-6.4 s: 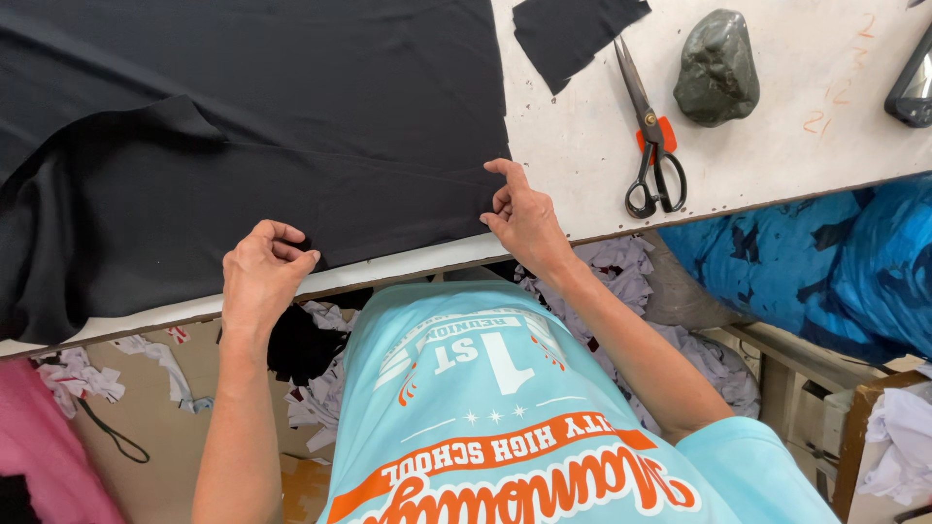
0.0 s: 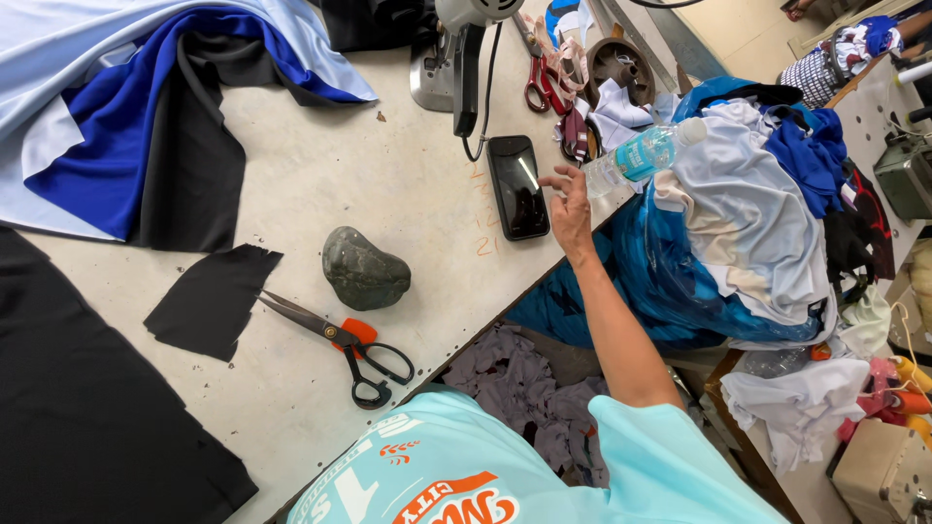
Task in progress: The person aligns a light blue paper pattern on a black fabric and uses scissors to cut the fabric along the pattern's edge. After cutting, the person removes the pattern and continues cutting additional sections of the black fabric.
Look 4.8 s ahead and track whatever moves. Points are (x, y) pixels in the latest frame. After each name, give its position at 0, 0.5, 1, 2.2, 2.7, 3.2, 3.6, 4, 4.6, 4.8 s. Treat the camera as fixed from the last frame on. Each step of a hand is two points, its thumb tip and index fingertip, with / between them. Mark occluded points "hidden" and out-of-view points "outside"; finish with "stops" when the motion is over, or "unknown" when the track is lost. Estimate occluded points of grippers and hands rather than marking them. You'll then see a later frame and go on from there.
black-handled tailor's scissors: (339, 338) (339, 338) (345, 336) outside outside outside outside outside (279, 477) (280, 464)
large black fabric sheet: (87, 408) (87, 408) (87, 408) outside outside outside outside outside outside outside
right hand: (556, 206)/(555, 173) (434, 355)/(423, 336) (375, 391)/(378, 348) outside outside outside outside outside (308, 510)/(346, 467) (314, 493)/(340, 447)

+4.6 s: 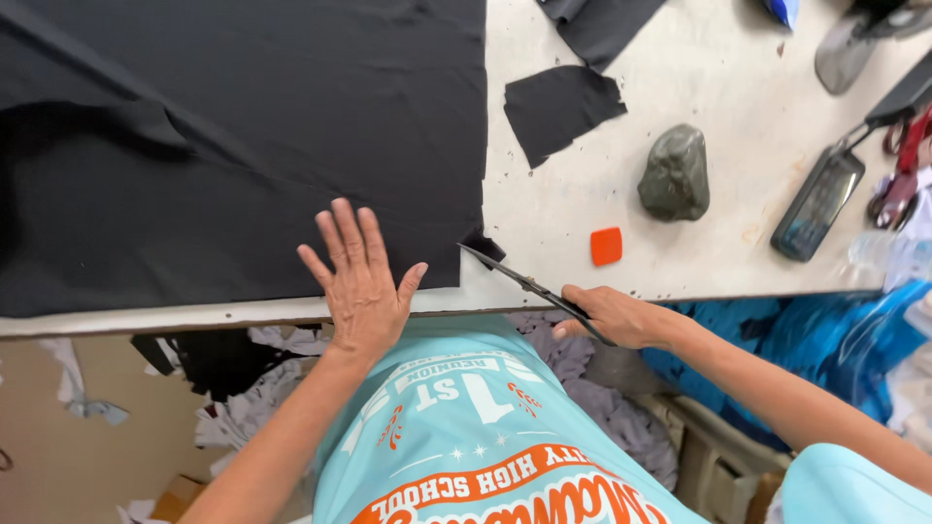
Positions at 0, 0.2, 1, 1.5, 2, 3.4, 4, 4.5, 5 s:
black-handled tailor's scissors: (533, 287) (530, 277) (513, 263) (495, 257) (467, 252) (402, 232) (383, 222) (373, 216) (473, 260)
large black fabric sheet: (248, 138) (239, 148) (239, 163) (233, 164) (232, 161) (222, 145) (227, 147) (226, 150) (150, 124)
left hand: (429, 266)/(372, 210) (441, 265)/(349, 220) (441, 265)/(347, 220) (442, 265)/(346, 220) (440, 265)/(345, 221) (438, 265)/(344, 220) (435, 262)/(344, 220) (441, 265)/(347, 218) (365, 264)/(320, 205)
right hand: (547, 328)/(578, 319) (549, 319)/(576, 300) (536, 303)/(564, 291) (516, 299)/(547, 284) (486, 297)/(521, 278) (422, 280)/(460, 259) (403, 270)/(439, 251) (400, 260)/(435, 239) (490, 325)/(518, 310)

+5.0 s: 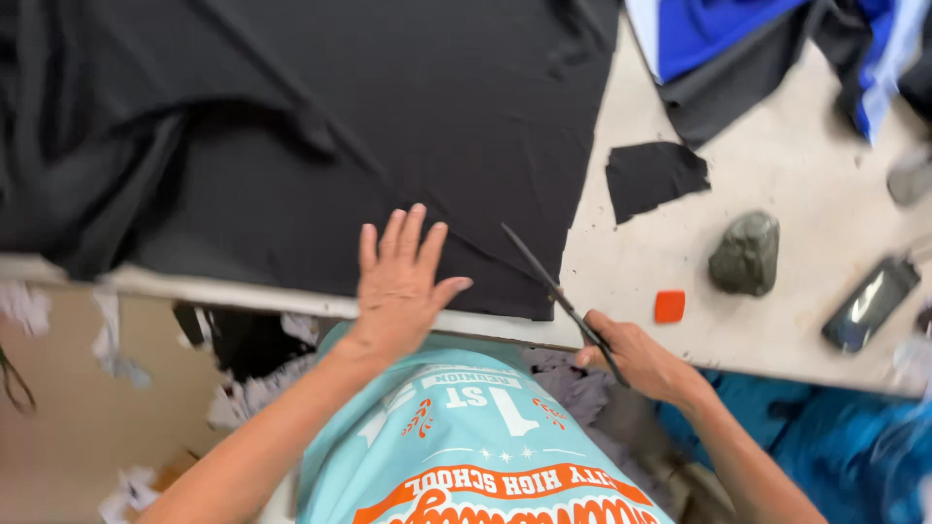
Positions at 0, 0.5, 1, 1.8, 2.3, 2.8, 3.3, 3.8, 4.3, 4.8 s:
black-handled tailor's scissors: (558, 295) (349, 393) (288, 358) (285, 331) (291, 326) (303, 324) (325, 318) (349, 309) (365, 294) (376, 282)
large black fabric sheet: (320, 131) (293, 91) (288, 92) (309, 75) (329, 74) (327, 72) (328, 69) (330, 74) (322, 78) (318, 80)
left hand: (467, 282)/(436, 222) (353, 259)/(377, 205) (355, 262)/(385, 216) (353, 263)/(383, 214) stops
right hand: (567, 358)/(592, 349) (314, 443)/(317, 468) (235, 387)/(234, 403) (225, 344)/(218, 363) (234, 342)/(224, 365) (252, 342)/(239, 362) (276, 345)/(267, 365) (303, 340)/(300, 359) (320, 322)/(323, 348) (337, 311)/(338, 339)

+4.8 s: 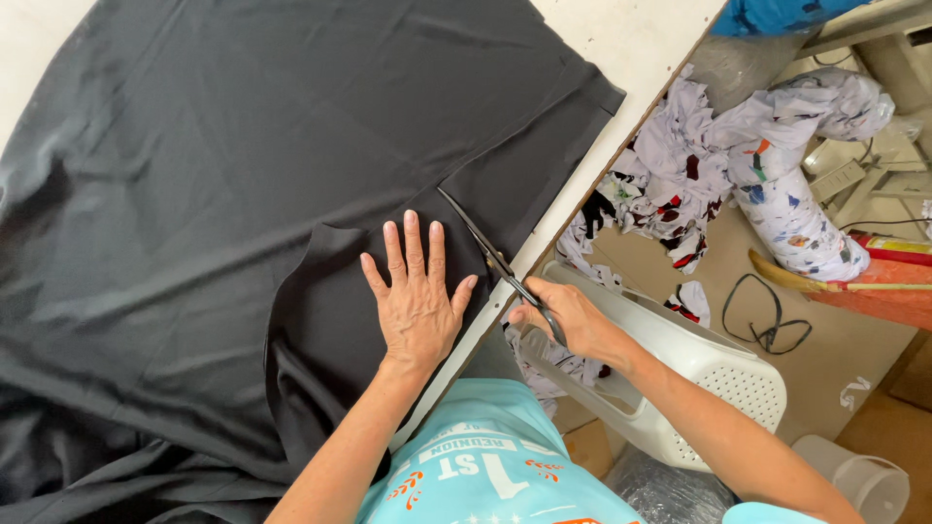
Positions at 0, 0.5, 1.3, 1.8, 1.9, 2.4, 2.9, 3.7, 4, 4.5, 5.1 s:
black-handled tailor's scissors: (498, 262) (491, 255) (574, 288) (726, 140) (724, 122) (697, 80) (677, 74) (643, 86) (641, 83) (622, 110) (588, 161)
large black fabric sheet: (274, 221) (272, 226) (277, 245) (345, 197) stops
tapered black fabric piece: hidden hidden (532, 177) (537, 172) (535, 172) (523, 175) (522, 177) (515, 180) (509, 182) stops
left hand: (475, 277)/(437, 223) (472, 279)/(435, 226) (472, 278)/(434, 223) (599, 176)/(604, 115) (602, 165)/(618, 111) (580, 165)/(605, 129) (578, 166)/(603, 130) (569, 171)/(595, 137) (565, 174)/(590, 142) (554, 177)/(586, 144) (552, 175)/(591, 137)
right hand: (509, 309)/(534, 320) (498, 303)/(528, 314) (606, 329)/(614, 317) (767, 200)/(791, 148) (765, 177)/(796, 115) (744, 116)/(757, 52) (730, 94)/(734, 38) (697, 100)/(689, 37) (688, 88)/(687, 39) (676, 117)/(668, 66) (642, 164)/(633, 120)

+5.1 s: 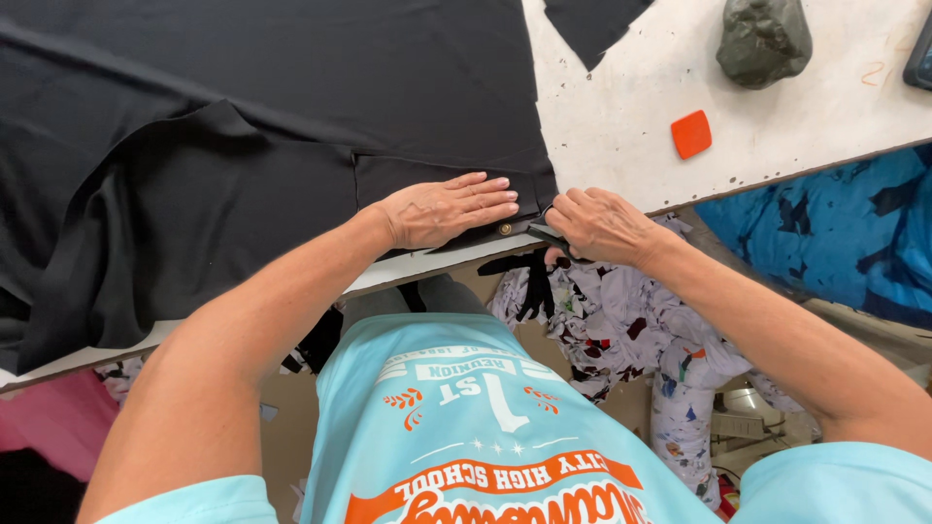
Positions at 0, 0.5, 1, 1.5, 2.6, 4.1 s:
black-handled tailor's scissors: (510, 229) (478, 245) (447, 249) (424, 258) (633, 67) outside
large black fabric sheet: (255, 124) (255, 124) (255, 124) (255, 124) (255, 124) (263, 79)
tapered black fabric piece: (430, 189) (429, 190) (430, 187) (432, 184) (439, 204) (661, 161)
left hand: (468, 214)/(515, 207) (469, 213)/(514, 202) (466, 214)/(515, 201) (466, 212)/(514, 197) (487, 231)/(523, 221) (414, 170)/(413, 152)
right hand: (546, 262)/(565, 224) (518, 276)/(531, 237) (502, 266)/(494, 237) (476, 271)/(470, 239) (600, 149)/(644, 132) (536, 154)/(534, 144)

